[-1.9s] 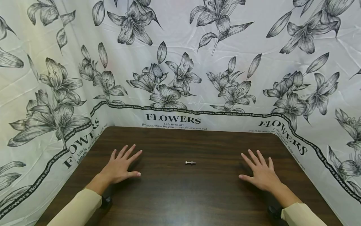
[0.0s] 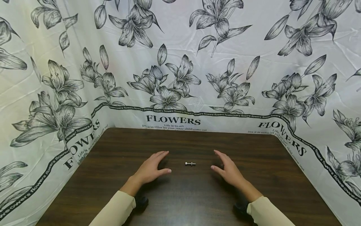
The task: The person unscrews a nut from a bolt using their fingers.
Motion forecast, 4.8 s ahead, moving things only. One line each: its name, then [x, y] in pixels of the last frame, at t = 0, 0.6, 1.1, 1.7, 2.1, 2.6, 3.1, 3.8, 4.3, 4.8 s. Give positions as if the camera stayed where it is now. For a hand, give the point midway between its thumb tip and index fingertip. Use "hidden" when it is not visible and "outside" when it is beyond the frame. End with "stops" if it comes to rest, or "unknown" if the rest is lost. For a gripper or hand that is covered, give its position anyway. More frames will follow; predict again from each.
silver bolt: [190, 164] [190, 164] [190, 164] [189, 163] [189, 163] [190, 162] [190, 159] [189, 151] [190, 152] [191, 154]
small silver nut: [192, 164] [192, 164] [192, 164] [192, 164] [192, 163] [193, 161] [193, 159] [193, 151] [193, 152] [195, 154]
left hand: [165, 162] [175, 160] [181, 160] [183, 163] [183, 164] [184, 163] [184, 160] [184, 152] [184, 153] [186, 155]
right hand: [209, 160] [199, 159] [192, 159] [190, 164] [190, 165] [190, 163] [191, 160] [191, 152] [191, 152] [191, 156]

